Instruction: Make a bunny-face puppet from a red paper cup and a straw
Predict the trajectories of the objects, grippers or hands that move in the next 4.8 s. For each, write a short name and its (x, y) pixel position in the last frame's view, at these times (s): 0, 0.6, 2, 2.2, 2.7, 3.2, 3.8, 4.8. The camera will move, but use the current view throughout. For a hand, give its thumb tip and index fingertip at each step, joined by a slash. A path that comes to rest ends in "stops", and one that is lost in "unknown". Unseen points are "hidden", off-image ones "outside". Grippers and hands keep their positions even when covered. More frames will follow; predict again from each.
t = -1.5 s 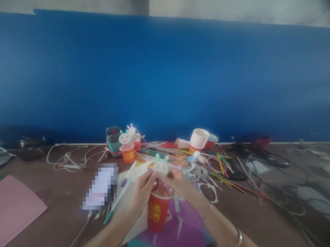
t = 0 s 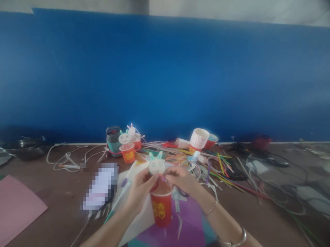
red paper cup puppet with bunny face: (161, 204) (161, 207) (159, 204) (159, 204) (153, 211) (154, 209) (155, 207) (156, 210)
white tape roll: hidden hidden hidden hidden (188, 165) (187, 168) (186, 163) (164, 165)
left hand: (160, 173)/(161, 174) (161, 175)/(161, 173) (153, 177)/(151, 169) (149, 174)/(146, 160) (159, 179)/(161, 176) (160, 178)/(162, 176) (158, 174)/(158, 173) (161, 180)/(166, 167)
right hand: (165, 178)/(163, 180) (160, 180)/(165, 186) (179, 167)/(177, 169) (171, 165)/(172, 167) (168, 170)/(166, 171) (190, 174)/(189, 178) (187, 160)/(186, 163) (165, 172)/(162, 167)

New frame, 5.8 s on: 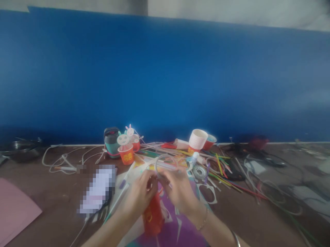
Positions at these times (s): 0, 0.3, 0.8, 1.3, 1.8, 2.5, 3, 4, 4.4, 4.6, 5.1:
white tape roll: (164, 167) (163, 168) (163, 168) (173, 162) (179, 165) (188, 169) stops
left hand: (155, 179)/(158, 182) (153, 179)/(157, 180) (153, 180)/(156, 182) (151, 176)/(152, 179) (155, 170)/(153, 176) (157, 174)/(155, 169) (159, 177)/(156, 167) (161, 179)/(161, 184) (156, 177)/(157, 183) (155, 180)/(158, 183) (154, 180)/(156, 188)
right hand: (160, 177)/(156, 176) (163, 178)/(156, 177) (164, 179)/(155, 174) (173, 168)/(167, 167) (170, 168)/(168, 167) (161, 174)/(160, 178) (161, 174)/(160, 178) (160, 173)/(160, 181) (163, 175)/(161, 177) (161, 177)/(158, 178) (162, 178)/(157, 180)

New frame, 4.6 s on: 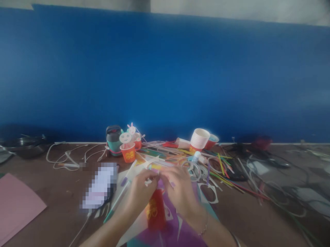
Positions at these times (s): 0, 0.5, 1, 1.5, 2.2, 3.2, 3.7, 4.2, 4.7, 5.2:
small glue bottle with white cap: (196, 157) (196, 157) (196, 157) (196, 157) (196, 157) (174, 167) (165, 173) (202, 155) (198, 157) (202, 159)
left hand: (156, 178)/(159, 182) (156, 179)/(157, 186) (155, 180)/(157, 188) (155, 181)/(157, 188) (155, 176)/(157, 183) (151, 171)/(154, 176) (152, 173)/(154, 177) (152, 172)/(154, 176) (151, 172)/(152, 175) (152, 175)/(156, 176)
right hand: (162, 175)/(159, 176) (163, 176)/(158, 178) (162, 177)/(158, 183) (161, 177)/(157, 182) (173, 164)/(172, 171) (172, 166)/(173, 164) (163, 172)/(165, 170) (197, 155)/(200, 157) (194, 159)/(201, 157) (171, 163)/(173, 170)

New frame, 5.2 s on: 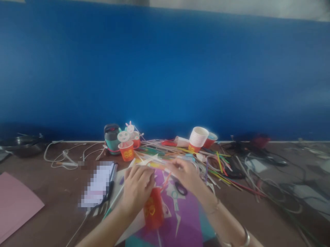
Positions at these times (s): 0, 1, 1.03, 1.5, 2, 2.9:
red paper cup puppet with bunny face: (153, 207) (152, 209) (152, 209) (150, 219) stops
left hand: (151, 173)/(155, 175) (159, 178)/(164, 174) (159, 178)/(164, 174) (159, 186)/(164, 187) stops
right hand: (169, 162)/(172, 168) (164, 167)/(165, 170) (163, 168)/(165, 170) (159, 173)/(160, 177) (162, 173)/(169, 178) (162, 176)/(165, 180)

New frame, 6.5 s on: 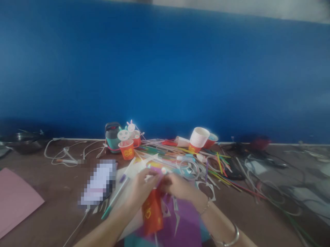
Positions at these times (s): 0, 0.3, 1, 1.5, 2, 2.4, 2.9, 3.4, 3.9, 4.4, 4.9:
red paper cup puppet with bunny face: (152, 210) (159, 195) (159, 187) (156, 187) (153, 197) (157, 200) (160, 208) (158, 203) (162, 203) (159, 204) (149, 193)
left hand: (158, 175)/(158, 176) (145, 164)/(137, 156) (162, 187)/(163, 167) (154, 171)/(150, 156) (151, 166)/(148, 169) (154, 167)/(153, 172) (156, 170)/(154, 177) (156, 172)/(153, 170) (158, 178)/(155, 170) (152, 175)/(151, 174) (143, 167)/(142, 165)
right hand: (158, 188)/(159, 193) (163, 171)/(165, 178) unknown

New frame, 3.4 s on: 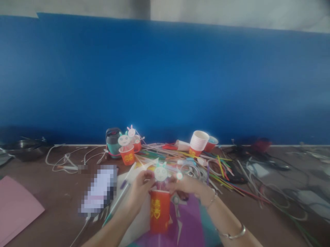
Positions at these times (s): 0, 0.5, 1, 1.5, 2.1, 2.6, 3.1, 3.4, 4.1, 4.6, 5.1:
red paper cup puppet with bunny face: (160, 210) (163, 209) (161, 211) (150, 200) (147, 198) (151, 202) stops
white tape roll: (188, 167) (188, 167) (188, 167) (188, 167) (188, 167) (188, 167) (187, 169) (186, 169) (186, 169) (187, 168) (173, 158)
left hand: (157, 178)/(153, 175) (159, 183)/(156, 175) (153, 181)/(152, 179) (144, 172)/(143, 170) (140, 172)/(141, 168) (157, 186)/(162, 183) (156, 180)/(158, 183) (160, 179)/(160, 183) (155, 174)/(154, 180) (155, 174)/(154, 179) (160, 181)/(161, 183)
right hand: (164, 187)/(168, 190) (171, 174)/(169, 173) (184, 167)/(183, 170) (185, 185)/(182, 189) (164, 193)/(159, 189) (164, 179)/(164, 175) (177, 164)/(177, 167) (192, 162)/(188, 163) (191, 165)/(189, 165) (184, 175)/(185, 177) (177, 162)/(172, 157)

